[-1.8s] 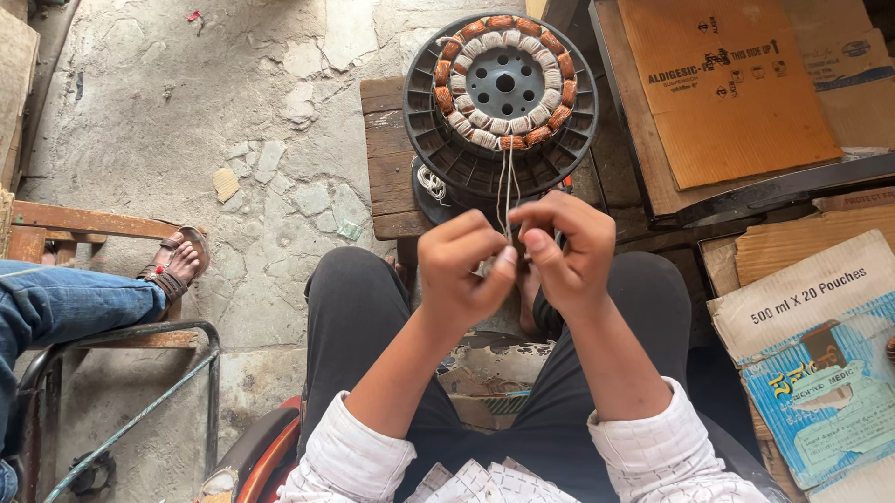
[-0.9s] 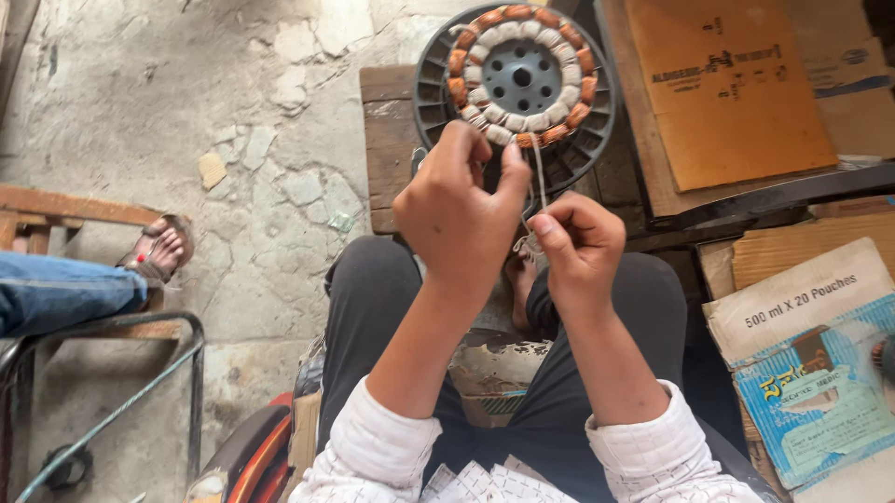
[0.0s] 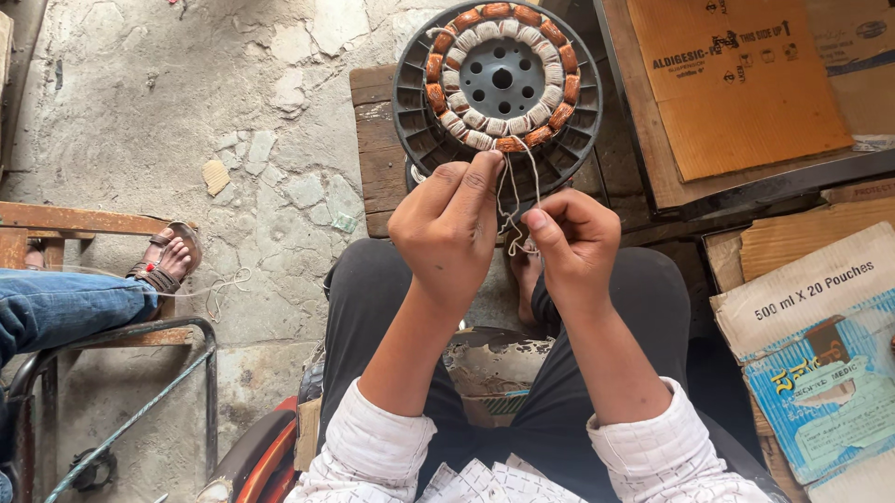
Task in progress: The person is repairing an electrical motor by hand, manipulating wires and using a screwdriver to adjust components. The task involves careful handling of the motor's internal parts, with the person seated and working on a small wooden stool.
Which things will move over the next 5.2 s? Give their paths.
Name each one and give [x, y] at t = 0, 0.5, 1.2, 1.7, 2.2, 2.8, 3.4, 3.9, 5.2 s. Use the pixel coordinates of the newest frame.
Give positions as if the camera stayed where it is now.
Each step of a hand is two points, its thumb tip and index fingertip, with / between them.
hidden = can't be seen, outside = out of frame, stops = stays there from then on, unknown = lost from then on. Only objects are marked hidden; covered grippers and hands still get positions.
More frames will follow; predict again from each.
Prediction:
white binding string: [517, 224] [513, 218] [515, 217] [511, 237] [503, 219] [501, 211] stops
left hand: [497, 165]/[493, 148] [491, 153]/[500, 145] [502, 204]/[497, 211] [515, 264]/[505, 273] [489, 230]/[491, 232] [494, 234]/[494, 234] [503, 248]/[494, 238] [495, 243]/[491, 242] [494, 238]/[489, 244]
right hand: [531, 213]/[532, 226] [528, 213]/[526, 224] [516, 242]/[525, 242] [539, 229]/[519, 230] [508, 255]/[511, 249] [502, 269]/[509, 251] [501, 246]/[504, 239] [503, 253]/[506, 237] [515, 231]/[505, 222]

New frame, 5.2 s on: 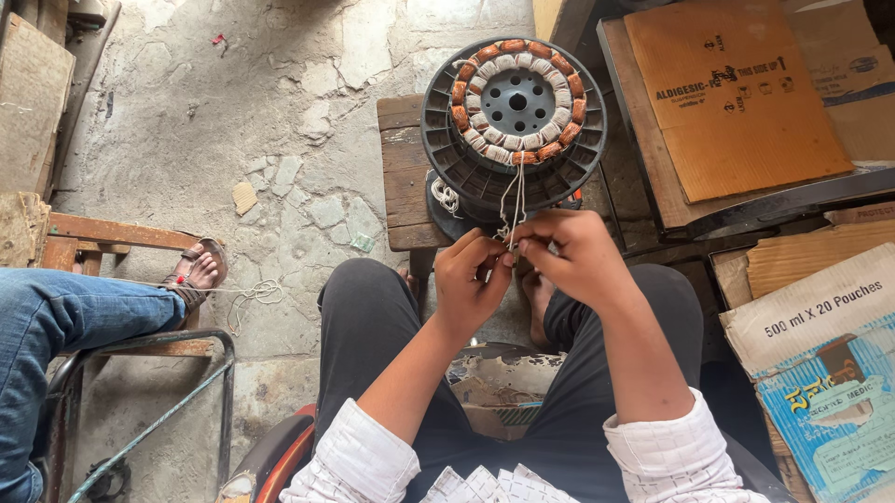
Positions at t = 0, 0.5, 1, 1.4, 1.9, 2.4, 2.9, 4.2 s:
left hand: [508, 252]/[503, 258] [511, 258]/[503, 258] [508, 258]/[506, 260] [515, 271]/[513, 266] [497, 259]/[497, 252] [504, 259]/[500, 261] [511, 273]/[506, 265] [498, 239]/[485, 229]
right hand: [528, 247]/[518, 238] [512, 257]/[514, 249] [509, 284]/[519, 273] [518, 250]/[512, 244] [512, 282]/[508, 271] [509, 270]/[505, 257] [512, 256]/[512, 250] [533, 291]/[527, 267]

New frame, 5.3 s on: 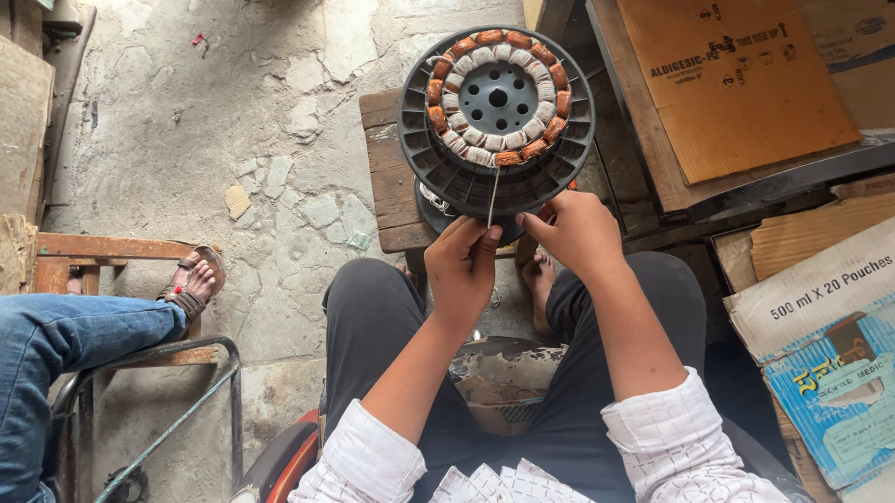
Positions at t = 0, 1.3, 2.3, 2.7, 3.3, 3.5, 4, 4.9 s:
white binding string: [491, 212] [512, 219] [525, 225] [527, 227] [544, 221] [544, 227] [562, 212] [570, 178]
yellow-handled screwdriver: hidden hidden [581, 199] [571, 208] [525, 107] [512, 171] [566, 141] [538, 211]
left hand: [497, 224]/[495, 232] [491, 228]/[496, 230] [463, 204]/[486, 223] [446, 204]/[472, 222] [458, 194]/[487, 212] [455, 188]/[486, 203] [462, 180]/[493, 195] [510, 208]/[518, 209]
right hand: [522, 222]/[541, 221] [626, 130]/[623, 134] [621, 234]/[640, 214] [594, 238]/[620, 222] [468, 113]/[527, 109] [463, 167]/[508, 144] [542, 118]/[583, 109] [524, 248]/[499, 230]

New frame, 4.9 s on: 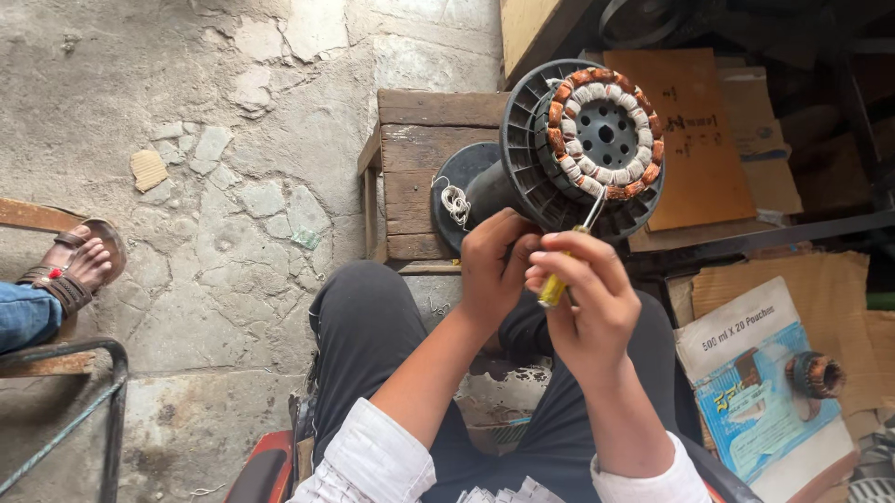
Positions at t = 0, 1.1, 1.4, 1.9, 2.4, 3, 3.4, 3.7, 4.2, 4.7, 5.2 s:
white binding string: [597, 214] [533, 228] [518, 226] [508, 224] [505, 224] [654, 275] [573, 307] [540, 220] [535, 231] [499, 224] [490, 226]
yellow-handled screwdriver: [576, 240] [600, 236] [595, 241] [607, 243] [601, 240] outside outside outside [608, 218] [561, 236] [561, 236]
left hand: [538, 232]/[536, 234] [485, 215]/[484, 235] [461, 210]/[465, 230] [447, 207]/[458, 232] [453, 211]/[465, 226] [471, 218]/[482, 238] [484, 241]/[489, 256] [511, 270]/[505, 256] [533, 275]/[532, 269] [487, 288]/[463, 298] [462, 346]/[435, 340]
right hand: [552, 273]/[539, 254] [515, 283]/[506, 240] [500, 287]/[495, 244] [509, 289]/[503, 244] [501, 280]/[495, 239] [720, 439]/[767, 437] unknown

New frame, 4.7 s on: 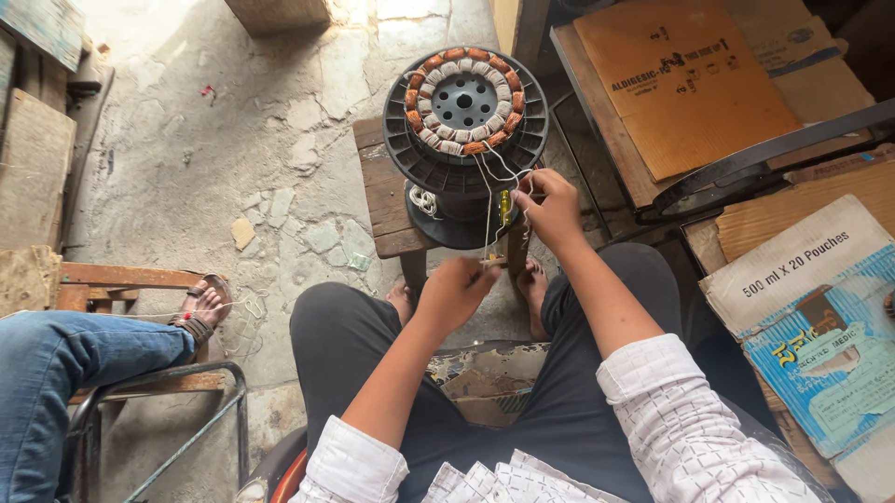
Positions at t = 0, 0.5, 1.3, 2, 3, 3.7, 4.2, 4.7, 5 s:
white binding string: [496, 210] [486, 213] [485, 214] [450, 251] [468, 237] [481, 227] [490, 231] [481, 236] [483, 229]
left hand: [497, 272]/[481, 287] [494, 333]/[473, 332] [504, 318]/[485, 306] [409, 235]/[403, 236] [456, 244]/[462, 235] [481, 254]/[472, 263] [484, 264]/[473, 269] [413, 225]/[415, 226] [480, 251]/[470, 255]
right hand: [508, 188]/[519, 181] [495, 205]/[501, 208] [474, 216]/[476, 212] [502, 270]/[495, 269] [464, 307]/[465, 303] [482, 281]/[486, 265] [490, 231]/[492, 232] [493, 297]/[498, 291] [490, 323]/[491, 319]

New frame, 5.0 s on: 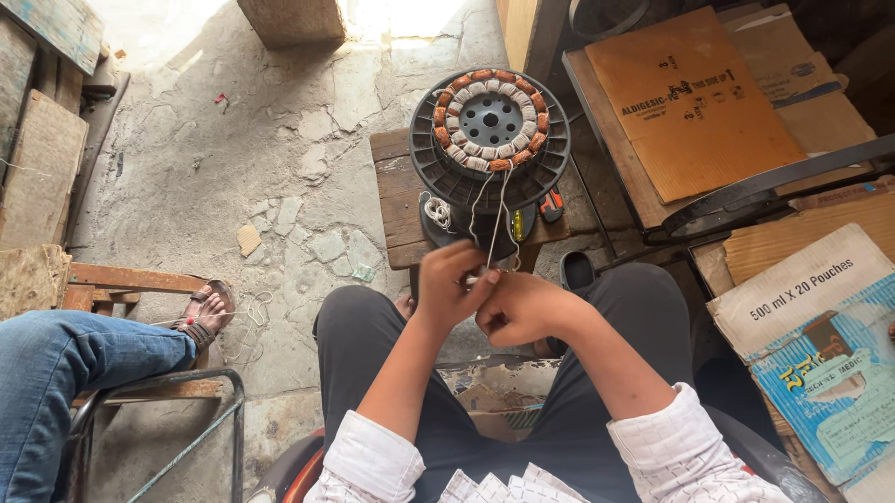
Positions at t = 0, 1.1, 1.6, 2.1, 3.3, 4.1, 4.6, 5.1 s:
white binding string: [494, 245] [486, 253] [510, 248] [497, 239] [496, 220] [490, 238] [513, 224] [512, 240]
left hand: [491, 265]/[480, 269] [475, 270]/[480, 254] [508, 272]/[507, 266] [490, 292]/[484, 291] [498, 258]/[491, 265] [494, 276]/[492, 276] [504, 281]/[497, 281] [504, 176]/[493, 163]
right hand: [498, 338]/[498, 334] [486, 334]/[491, 329] [515, 318]/[518, 317] [497, 271]/[489, 259] [490, 227]/[475, 226] [478, 294]/[472, 283] [506, 228]/[492, 235] [503, 238]/[498, 244]

